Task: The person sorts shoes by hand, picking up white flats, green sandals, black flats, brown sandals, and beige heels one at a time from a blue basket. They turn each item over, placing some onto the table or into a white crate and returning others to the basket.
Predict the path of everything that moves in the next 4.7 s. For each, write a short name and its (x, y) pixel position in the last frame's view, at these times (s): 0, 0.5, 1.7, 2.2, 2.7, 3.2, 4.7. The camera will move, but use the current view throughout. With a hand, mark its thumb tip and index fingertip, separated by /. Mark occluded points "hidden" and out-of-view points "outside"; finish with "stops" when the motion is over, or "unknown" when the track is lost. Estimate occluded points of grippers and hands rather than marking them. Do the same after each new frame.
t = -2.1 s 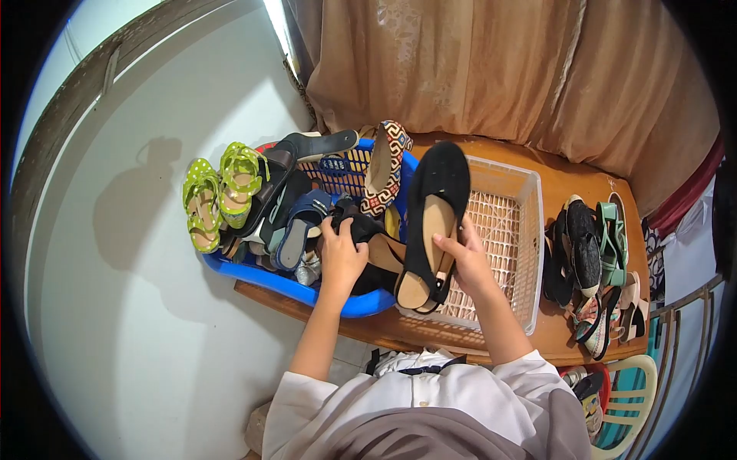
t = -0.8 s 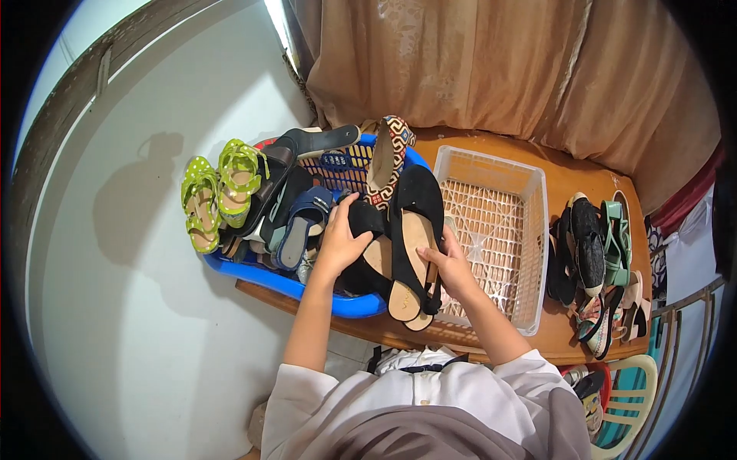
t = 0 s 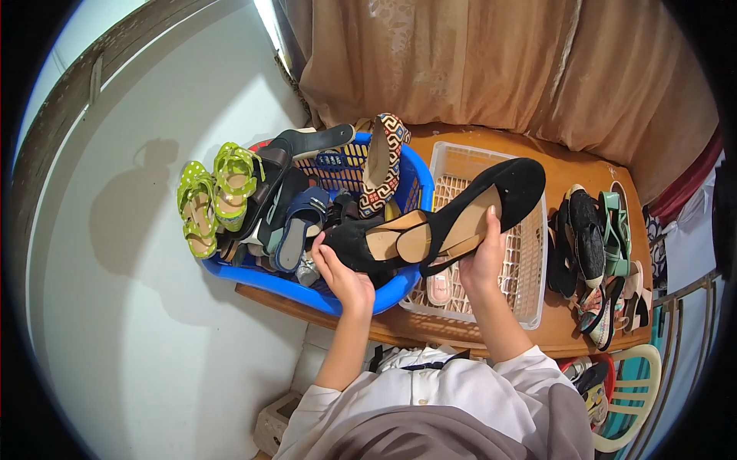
black slingback flat: (474, 214) (450, 217) (469, 238) (462, 229) (454, 230) (468, 226) (433, 227)
black slingback flat: (374, 243) (375, 242) (377, 241) (382, 248) (385, 247) (385, 252) (369, 247)
left hand: (321, 247)/(324, 233) (322, 256)/(323, 240) (327, 262)/(328, 247) (330, 264)/(330, 251) (334, 258)/(333, 238) (333, 263)/(333, 243) (338, 255)/(324, 247)
right hand: (494, 209)/(483, 202) (467, 215)/(466, 205) (456, 246)/(471, 229) (464, 236)/(474, 222) (463, 234)/(470, 222) (477, 227)/(484, 213) (453, 233)/(448, 230)

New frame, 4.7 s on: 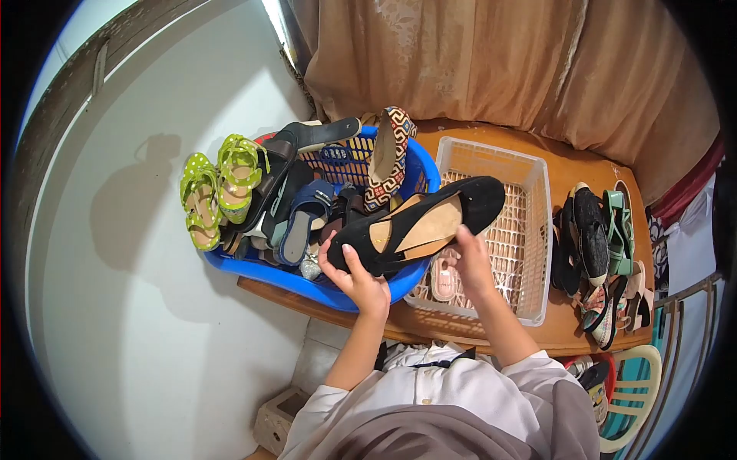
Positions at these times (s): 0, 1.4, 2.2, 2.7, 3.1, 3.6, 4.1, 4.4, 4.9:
black slingback flat: (440, 221) (433, 234) (533, 244) (599, 257) (646, 266) (617, 214) (613, 212) (596, 223) (596, 224)
black slingback flat: (375, 239) (374, 247) (482, 276) (578, 300) (628, 310) (614, 256) (610, 257) (600, 266) (600, 264)
left hand: (345, 247)/(330, 239) (354, 240)/(334, 231) (493, 278)/(488, 257) (566, 282)/(563, 271) (553, 288)/(551, 287) (538, 289)/(540, 286) stops
right hand: (460, 227)/(455, 224) (487, 212)/(485, 195) (567, 228)/(561, 214) (606, 286)/(612, 271) (652, 280)/(656, 276) (625, 223)/(631, 221) (623, 226)/(633, 211) (611, 228)/(616, 214) (612, 230)/(622, 215)

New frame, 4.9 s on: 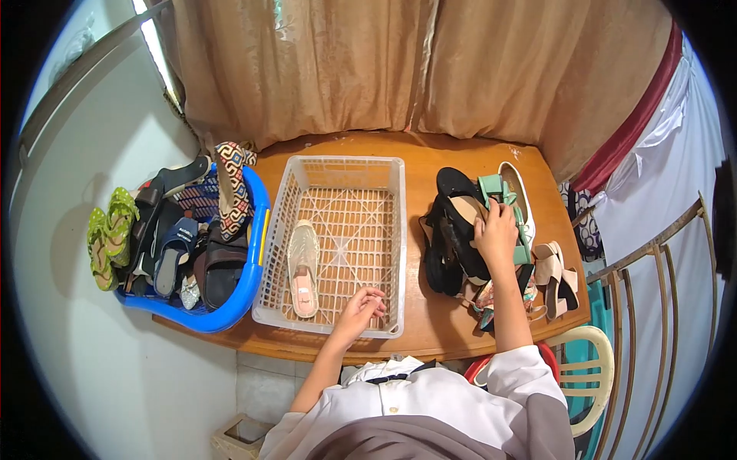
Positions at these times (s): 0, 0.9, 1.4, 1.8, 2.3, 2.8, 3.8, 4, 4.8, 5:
brown two-strap sandal: (222, 269) (222, 269) (222, 271) (188, 264) (144, 255) (191, 235) (206, 245) (208, 246) (221, 254) (217, 250)
left hand: (378, 299)/(383, 295) (204, 276)/(196, 266) (219, 267)/(221, 249) (182, 252)/(187, 235) (140, 275)/(132, 249) (187, 283)/(179, 244) (195, 238)/(182, 198) (203, 238)/(180, 198) (222, 268)/(212, 247) (229, 266)/(215, 242)
right hand: (481, 220)/(494, 201) (288, 295)/(288, 289) (269, 297)/(267, 292) (266, 291)/(264, 285) (242, 283)/(241, 276) (216, 225)/(227, 208) (244, 233)/(209, 190) (246, 223)/(222, 178) (227, 283)/(212, 223) (225, 270)/(201, 229)

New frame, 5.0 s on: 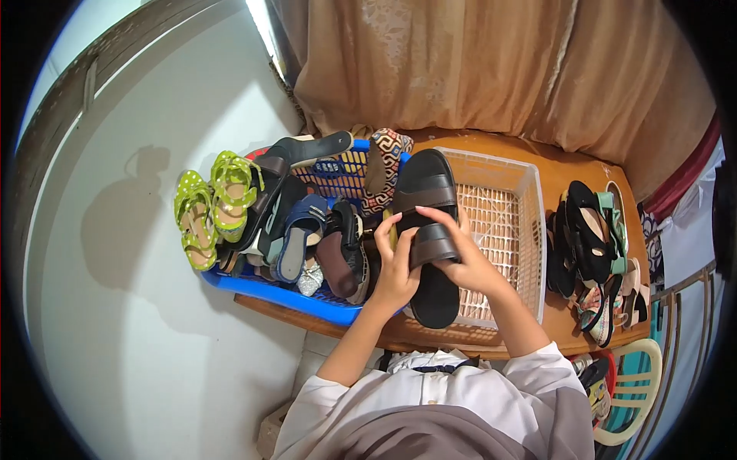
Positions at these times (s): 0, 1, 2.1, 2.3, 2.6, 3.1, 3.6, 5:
brown two-strap sandal: (430, 236) (403, 245) (409, 241) (409, 240) (417, 235) (514, 208) (573, 205) (500, 211)
brown two-strap sandal: (265, 195) (260, 192) (372, 198) (373, 201) (374, 222) (413, 241) (435, 227) (405, 240)
green polka-dot wedge sandal: (233, 195) (220, 198) (344, 198) stops
left hand: (421, 254)/(419, 226) (257, 204)/(253, 196) (362, 248)/(375, 233) (363, 248)/(371, 235) (368, 251)/(373, 224) (412, 216)/(397, 213) (429, 212)/(425, 220) (380, 228)/(370, 226)
right hand: (433, 259)/(422, 211) (417, 242)/(417, 216) (423, 240)/(431, 213) (425, 242)/(432, 215) (434, 251)/(444, 216) (533, 238)/(546, 196) (569, 237)/(599, 220) (505, 221)/(528, 209)

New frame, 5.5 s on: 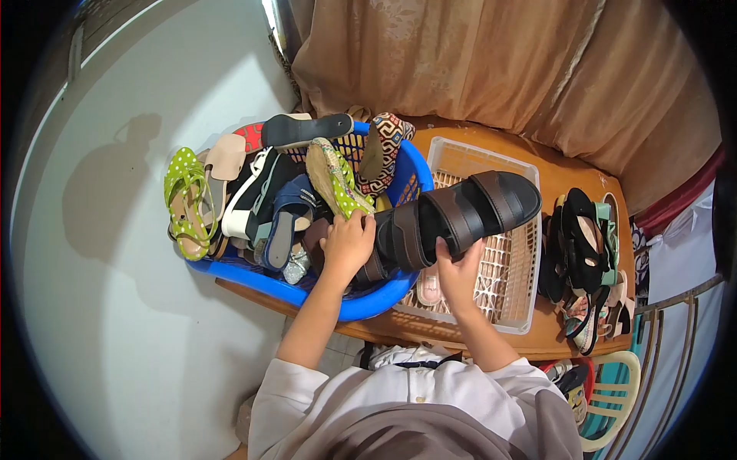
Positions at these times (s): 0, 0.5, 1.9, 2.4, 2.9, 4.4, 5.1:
brown two-strap sandal: (474, 212) (471, 216) (471, 218) (468, 221) (491, 217) (634, 301) (613, 300)
brown two-strap sandal: (398, 239) (402, 238) (390, 244) (396, 245) (417, 250) (595, 335) (580, 324)
left hand: (370, 218)/(361, 220) (371, 218)/(360, 217) (335, 238)/(339, 239) (334, 233)/(347, 231) (360, 237)/(375, 232) (571, 280)/(569, 276) (538, 287)/(539, 288)
right hand: (437, 242)/(462, 221) (513, 235)/(510, 214) (510, 200)/(509, 197) (508, 190)/(507, 187) (552, 204)/(535, 195) (624, 324)/(625, 318) (606, 313)/(614, 325)

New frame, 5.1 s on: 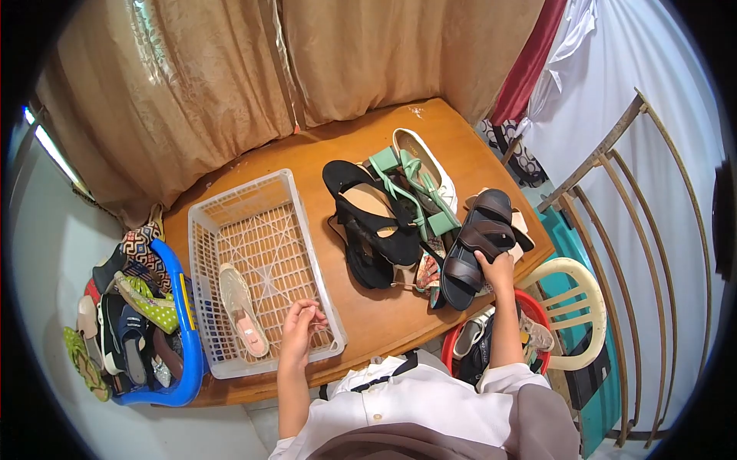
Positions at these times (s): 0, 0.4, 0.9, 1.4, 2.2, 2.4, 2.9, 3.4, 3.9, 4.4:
brown flat slide sandal: (167, 351) (167, 351) (167, 351) (167, 351) (157, 347) (146, 346) (124, 346) (120, 345) (120, 345) (127, 337)
left hand: (311, 307)/(315, 306) (306, 307)/(312, 305) (238, 346)/(242, 346) (148, 375)/(153, 382) (188, 364)/(179, 345) (175, 362)/(166, 346) (142, 353)/(129, 335) (140, 362)/(121, 343) (134, 359)/(115, 346) (149, 360)/(145, 341)
right hand: (475, 254)/(501, 256) (473, 263)/(490, 264) (351, 302)/(362, 299) (169, 357)/(176, 353) (160, 348)/(162, 343) (160, 347)/(162, 342) (161, 348)/(153, 340) (160, 325)/(155, 320) (158, 326)/(155, 323) (146, 339)/(159, 327)

